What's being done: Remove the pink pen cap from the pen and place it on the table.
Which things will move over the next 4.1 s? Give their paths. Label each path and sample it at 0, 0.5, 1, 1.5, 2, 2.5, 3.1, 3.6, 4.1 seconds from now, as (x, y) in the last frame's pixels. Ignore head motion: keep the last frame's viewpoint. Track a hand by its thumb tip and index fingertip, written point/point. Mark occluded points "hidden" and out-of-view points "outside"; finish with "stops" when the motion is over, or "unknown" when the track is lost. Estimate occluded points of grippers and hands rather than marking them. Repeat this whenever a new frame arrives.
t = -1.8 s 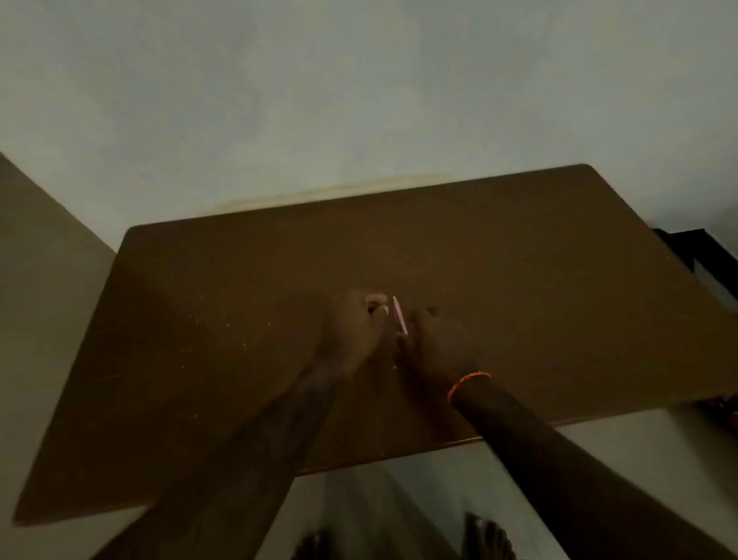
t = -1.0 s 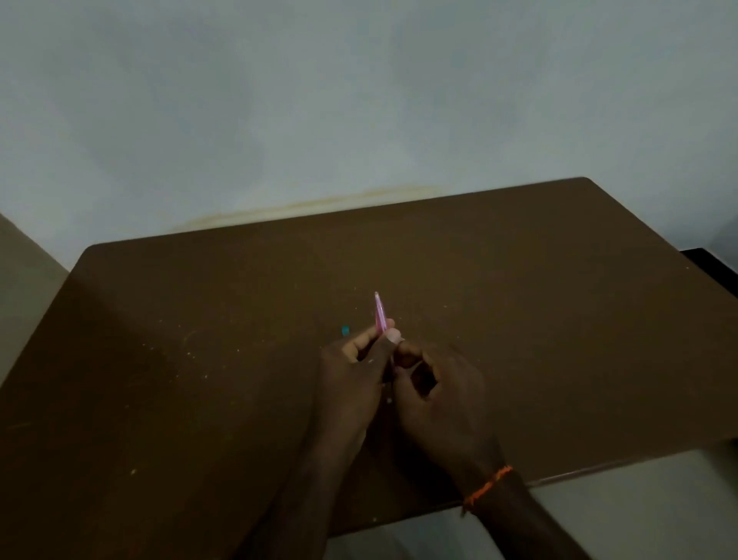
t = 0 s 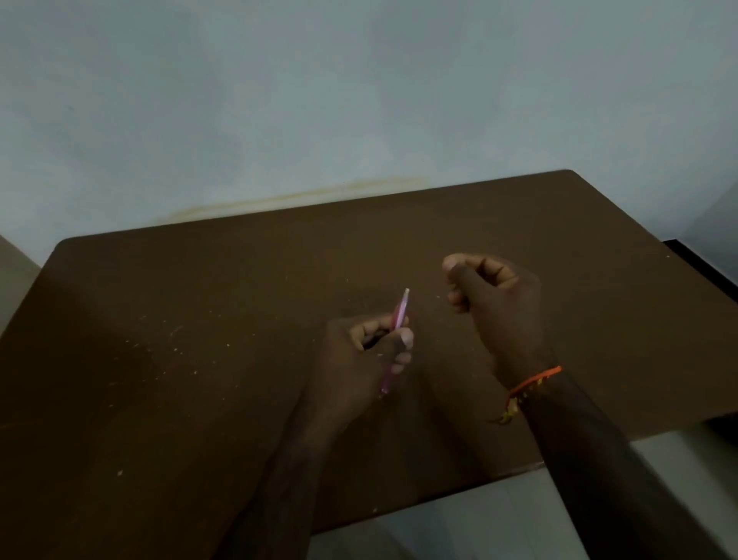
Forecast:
pink mechanical pencil (pen): (394, 343) (372, 328) (373, 331) (387, 330) (381, 332) (371, 342) (367, 341) (370, 334) (376, 345)
tiny white pencil eraser plug: (407, 291) (382, 275) (384, 279) (412, 285) hidden hidden (420, 339) stops
left hand: (409, 331)/(409, 320) (388, 313)/(387, 303) (388, 316)/(387, 304) (410, 323)/(412, 297) (400, 310)/(403, 297) (381, 305)/(378, 298) (372, 306)/(365, 297) (353, 296)/(355, 299) (321, 319)/(316, 313)
right hand: (452, 266)/(448, 266) (410, 319)/(406, 318) (422, 303)/(431, 291) (418, 287)/(416, 285) (461, 251)/(449, 259) (424, 335)/(417, 343) (444, 312)/(438, 315) (369, 337)/(374, 334) (376, 343)/(382, 345)

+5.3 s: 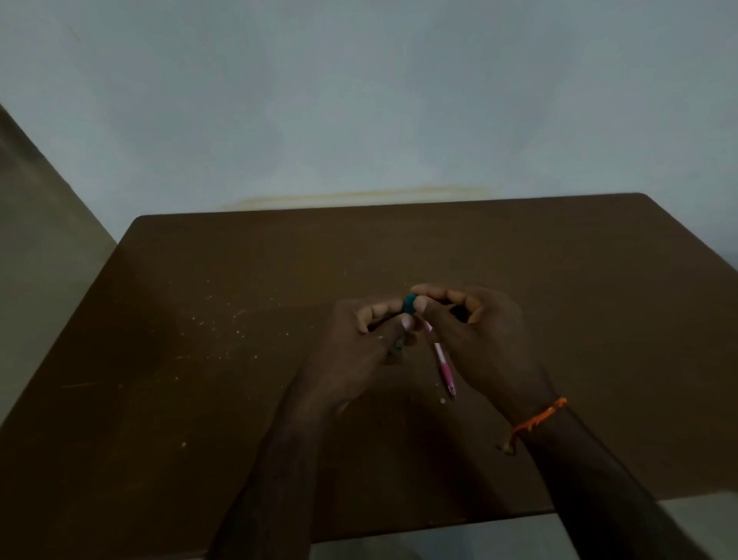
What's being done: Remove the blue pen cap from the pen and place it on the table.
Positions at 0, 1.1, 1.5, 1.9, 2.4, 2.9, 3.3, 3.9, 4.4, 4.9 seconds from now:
blue pen-like lead case: (401, 331) (358, 315) (365, 312) (408, 326) (421, 330) (426, 320) (390, 305) (375, 347) (377, 360) (377, 360)
small teal-blue cap: (409, 303) (381, 350) (388, 349) (388, 349) (388, 349) (388, 349) (388, 349) (388, 349) (388, 349) hidden
left hand: (405, 317)/(415, 303) (364, 299)/(360, 285) (370, 305)/(371, 288) (409, 320)/(414, 311) (426, 315)/(430, 317) (431, 306)/(437, 307) (396, 299)/(388, 298) (371, 333)/(368, 341) (357, 320)/(358, 352) (455, 335)/(427, 326)
right hand: (422, 299)/(414, 289) (382, 340)/(386, 351) (420, 315)/(414, 316) (436, 339)/(416, 325) (438, 353)/(420, 332) (437, 348)/(426, 333) (463, 332)/(454, 314) (468, 320)/(457, 309) (466, 324)/(456, 309) (502, 308)/(501, 289)

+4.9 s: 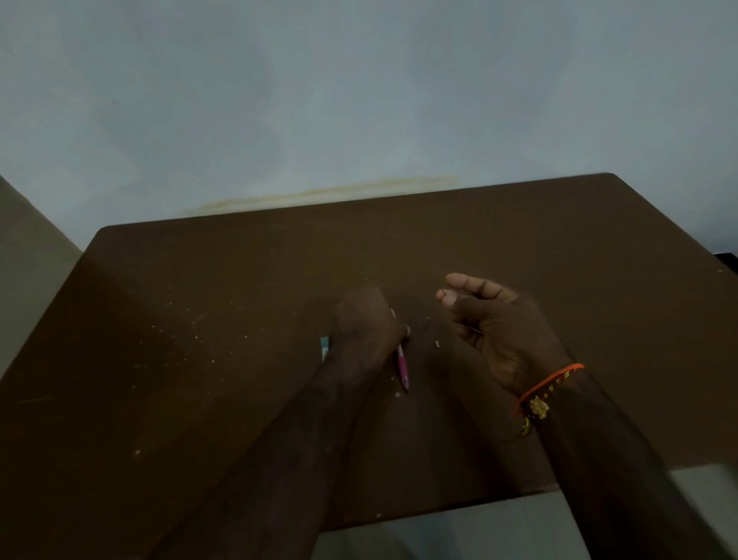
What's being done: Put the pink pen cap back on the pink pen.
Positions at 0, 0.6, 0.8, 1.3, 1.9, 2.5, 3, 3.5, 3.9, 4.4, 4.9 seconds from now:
pink mechanical pencil (pen): (400, 352) (401, 327) (391, 333) (378, 327) (379, 332) (375, 332) (373, 340) (372, 344) (380, 344) (383, 351) (387, 360)
tiny white pencil eraser plug: (437, 344) (437, 344) (437, 344) (437, 344) (437, 344) (437, 344) (431, 327) (423, 306) (415, 285) (411, 306) (414, 314)
thin pencil lead: hidden hidden (443, 256) (422, 268) (415, 279) hidden hidden hidden hidden hidden hidden
left hand: (410, 327)/(384, 321) (411, 312)/(426, 293) (397, 323)/(412, 298) (386, 316)/(395, 291) (388, 319)/(402, 300) (384, 317)/(386, 277) (382, 322)/(388, 268) (388, 328)/(385, 279) (396, 313)/(407, 294) (397, 324)/(409, 314) (402, 330)/(413, 324)
right hand: (445, 298)/(446, 280) (451, 274)/(445, 266) (439, 266)/(431, 257) (419, 279)/(413, 269) (411, 287)/(406, 279) (476, 283)/(471, 281) (434, 337)/(434, 340) (445, 345)/(451, 350) (427, 280)/(439, 260) (419, 301)/(433, 285) (422, 311)/(421, 282)

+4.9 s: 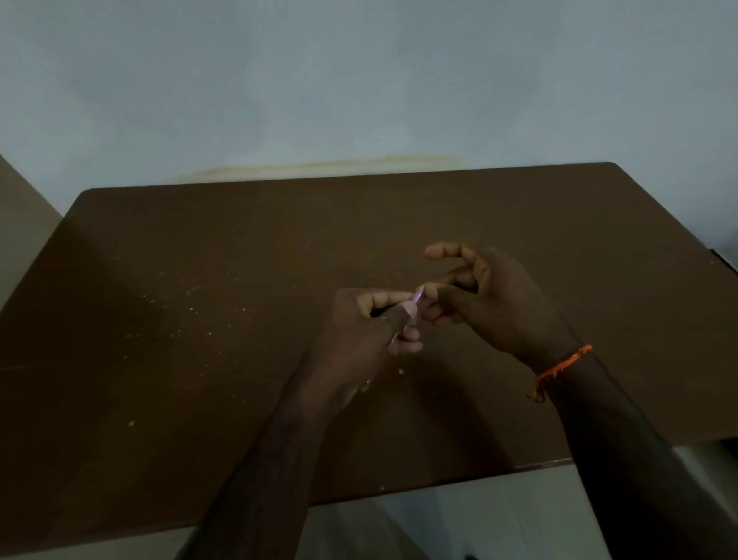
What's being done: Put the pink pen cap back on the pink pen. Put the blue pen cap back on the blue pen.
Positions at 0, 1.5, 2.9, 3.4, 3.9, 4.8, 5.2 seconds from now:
pink mechanical pencil (pen): (398, 333) (379, 297) (388, 319) (391, 298) (418, 326) stops
small translucent pink pen cap: hidden hidden (413, 259) (390, 239) (408, 289) (409, 287) hidden
tiny white pencil eraser plug: (422, 289) (413, 265) hidden hidden hidden hidden hidden
blue pen-like lead case: hidden hidden hidden hidden (325, 336) (327, 328) (331, 303)
left hand: (410, 305)/(422, 298) (394, 280)/(407, 261) (406, 279)/(406, 272) (386, 264)/(382, 258) (315, 253)/(318, 254) (333, 328)/(323, 342) (345, 297)/(340, 276)
right hand: (431, 286)/(430, 256) (428, 261)/(421, 254) (409, 269)/(395, 265) (392, 306)/(398, 295) (417, 322)/(415, 319) (344, 315)/(344, 314) (366, 295)/(366, 296)

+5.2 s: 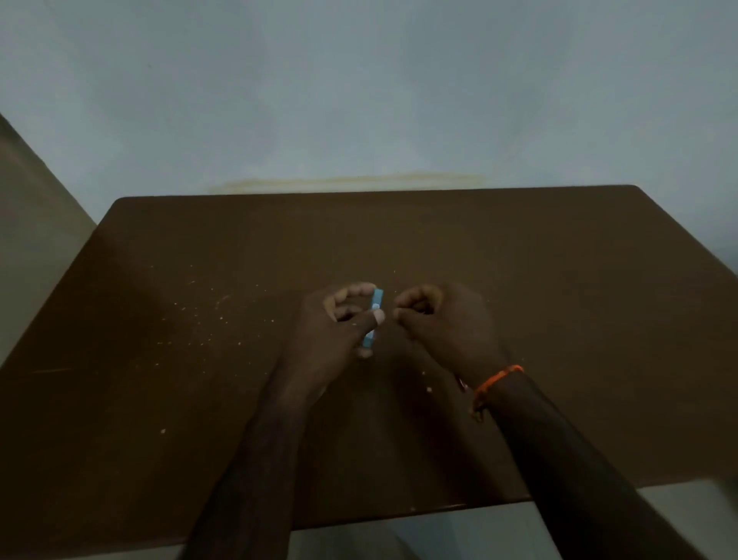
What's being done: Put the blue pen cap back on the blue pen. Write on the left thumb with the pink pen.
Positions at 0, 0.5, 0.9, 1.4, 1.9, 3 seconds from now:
pink mechanical pencil (pen): (457, 343) (457, 343) (457, 343) (457, 343) (453, 336) (475, 306)
small translucent pink pen cap: hidden hidden hidden hidden (440, 303) (492, 255)
blue pen-like lead case: (372, 319) (421, 297) (418, 303) (415, 297) (385, 340) hidden
small teal-blue cap: hidden (437, 268) (432, 278) (423, 266) (378, 316) hidden
left hand: (380, 313)/(377, 292) (417, 297)/(424, 265) (414, 300)/(419, 274) (416, 289)/(414, 284) (390, 329)/(382, 332) (408, 282)/(416, 301)
right hand: (399, 311)/(400, 312) (445, 265)/(440, 257) (439, 275)/(436, 268) (448, 268)/(448, 247) (435, 333)/(436, 332) (476, 297)/(455, 298)

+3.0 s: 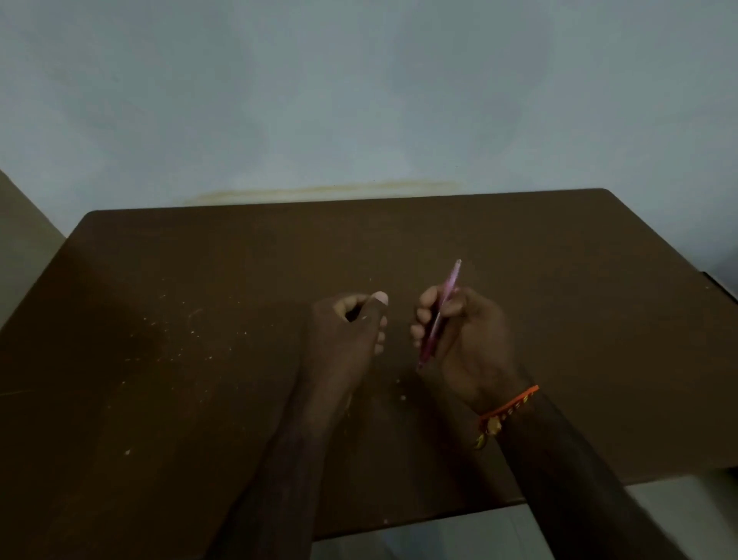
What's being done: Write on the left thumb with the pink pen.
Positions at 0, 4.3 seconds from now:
pink mechanical pencil (pen): (441, 314) (436, 278)
small translucent pink pen cap: (458, 263) (469, 226)
left hand: (378, 292)/(386, 310) (382, 349)/(395, 347)
right hand: (442, 306)/(422, 307) (446, 255)/(417, 256)

